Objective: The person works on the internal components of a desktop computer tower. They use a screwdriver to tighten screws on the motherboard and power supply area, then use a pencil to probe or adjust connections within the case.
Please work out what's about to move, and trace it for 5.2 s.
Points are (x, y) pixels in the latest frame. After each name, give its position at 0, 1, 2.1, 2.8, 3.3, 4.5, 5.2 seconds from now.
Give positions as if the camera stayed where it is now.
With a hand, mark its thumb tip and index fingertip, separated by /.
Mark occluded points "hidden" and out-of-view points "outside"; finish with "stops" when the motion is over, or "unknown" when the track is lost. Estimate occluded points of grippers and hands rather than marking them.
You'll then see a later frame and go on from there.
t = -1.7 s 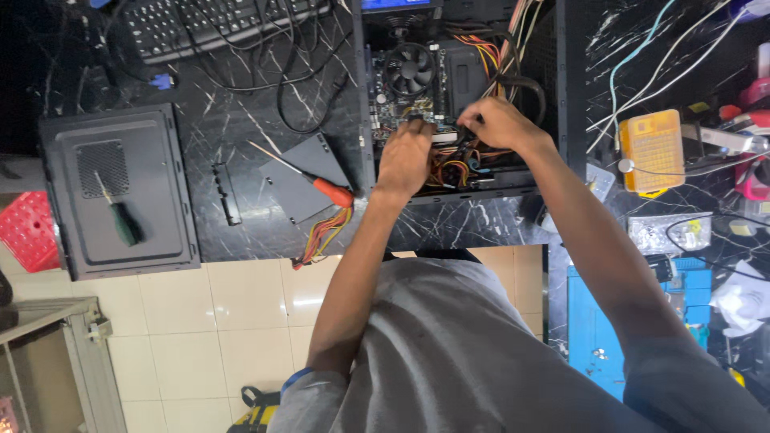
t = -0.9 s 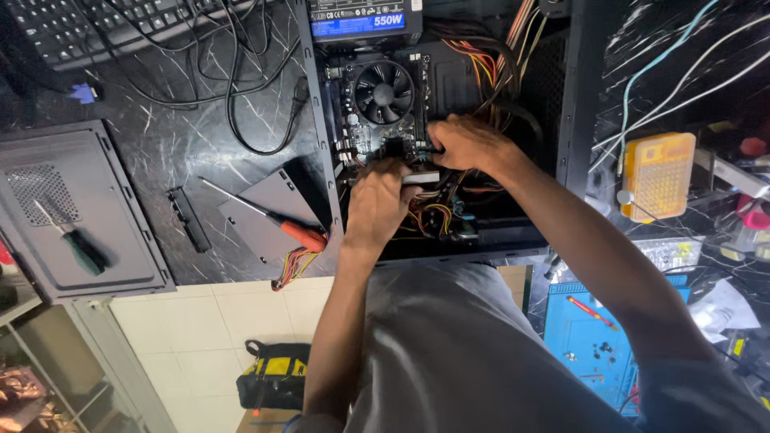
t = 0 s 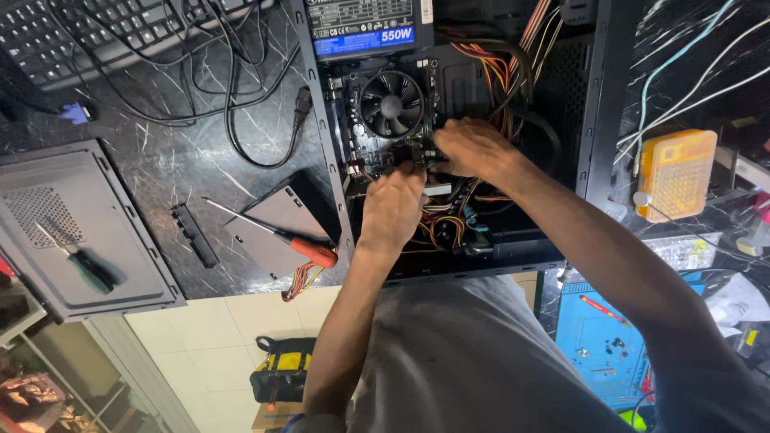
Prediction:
left hand: (426, 201)/(419, 181) (439, 194)/(426, 158) (437, 191)/(419, 147) (392, 220)/(389, 168) (388, 218)/(389, 176) (394, 210)/(401, 173) (393, 206)/(399, 180)
right hand: (433, 165)/(449, 156) (447, 169)/(449, 160) (436, 170)/(445, 161) (423, 174)/(424, 172) (432, 168)/(432, 166) (431, 166)/(448, 152) (430, 167)/(450, 155)

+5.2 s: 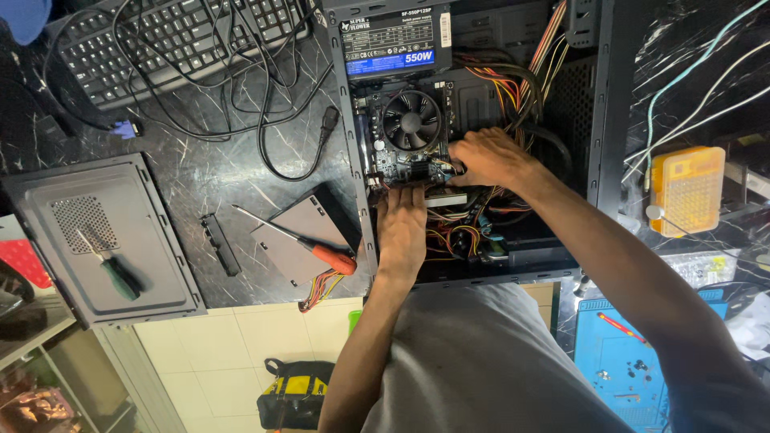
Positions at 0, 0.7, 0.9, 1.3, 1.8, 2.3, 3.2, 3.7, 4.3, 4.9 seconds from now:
right hand: (447, 180)/(466, 169) (456, 180)/(464, 167) (454, 179)/(466, 167) (452, 179)/(468, 170) (455, 180)/(469, 169) (455, 179)/(467, 168) (469, 170)/(456, 179) (469, 169)/(448, 182) (473, 167)/(443, 188) (474, 173)/(444, 188)

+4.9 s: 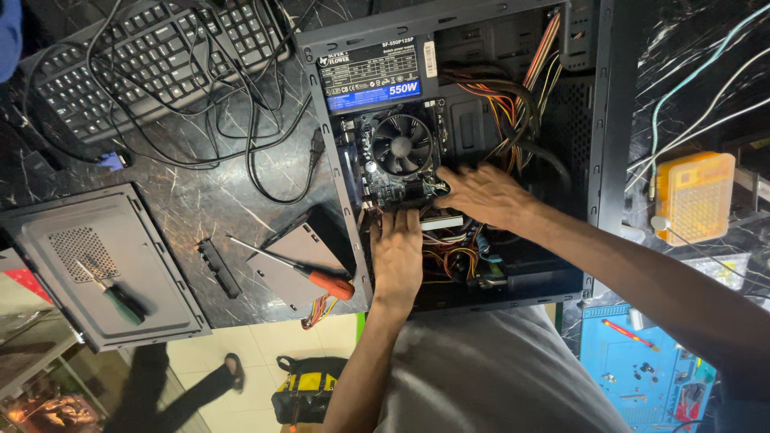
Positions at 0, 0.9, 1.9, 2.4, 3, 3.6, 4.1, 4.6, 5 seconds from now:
orange-handled screwdriver: (302, 269) (302, 269) (302, 269) (302, 269) (273, 284) (531, 288) (533, 189) (491, 191) (484, 194)
left hand: (409, 229)/(414, 218) (410, 228)/(416, 218) (413, 268)/(414, 245) (308, 296)/(307, 279) (276, 284)/(276, 280) (454, 274)/(469, 273) (450, 230)/(436, 206) (453, 231)/(437, 217) (449, 232)/(435, 215)
right hand: (468, 192)/(438, 207) (466, 190)/(438, 207) (427, 260)/(418, 251) (333, 312)/(312, 303) (305, 300)/(289, 280) (465, 258)/(449, 230) (497, 184)/(475, 183) (467, 189)/(460, 196) (467, 188)/(460, 201)

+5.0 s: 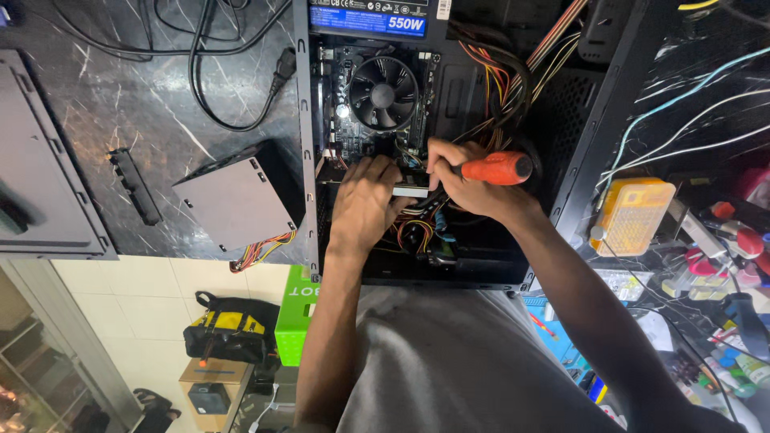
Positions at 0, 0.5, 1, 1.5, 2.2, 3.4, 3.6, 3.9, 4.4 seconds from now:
orange-handled screwdriver: (456, 171) (446, 173) (445, 174) (471, 163) (385, 236) (222, 218) (197, 244) (219, 257) (219, 257)
left hand: (409, 202)/(399, 181) (402, 196)/(400, 182) (401, 194)/(398, 181) (403, 195)/(401, 177) (293, 281)/(304, 281) (171, 233)/(152, 211) (165, 252)/(136, 233) (303, 370)/(316, 344) (510, 402)/(502, 388)
right hand: (440, 160)/(429, 173) (431, 165)/(440, 181) (431, 167)/(440, 183) (449, 155)/(448, 176) (329, 245)/(341, 218) (255, 225)/(242, 207) (226, 245)/(208, 222) (328, 355)/(336, 347) (524, 408)/(540, 408)

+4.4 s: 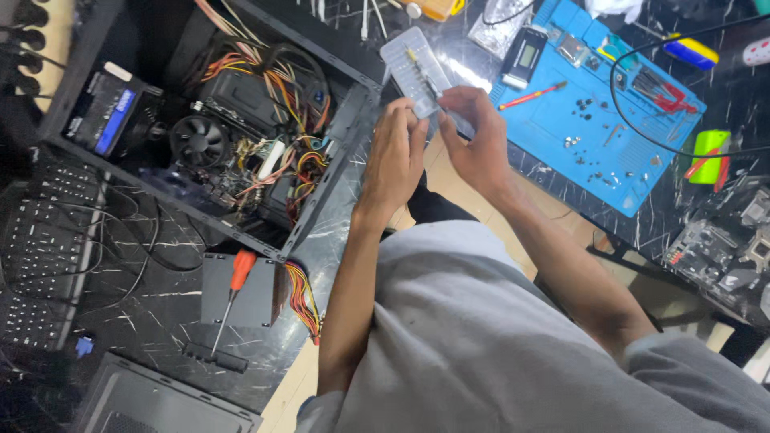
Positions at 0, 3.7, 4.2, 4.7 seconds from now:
left hand: (421, 124)/(417, 130) (462, 40)/(454, 12) (460, 40)/(453, 12) (462, 33)/outside

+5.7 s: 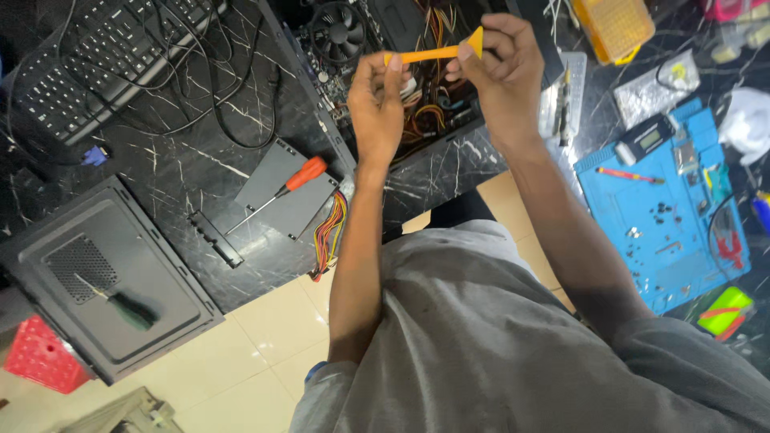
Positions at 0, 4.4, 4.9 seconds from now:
orange plastic pry tool: (433, 54) outside (455, 6)
left hand: (397, 60)/(402, 60) outside (427, 42)/(439, 44)

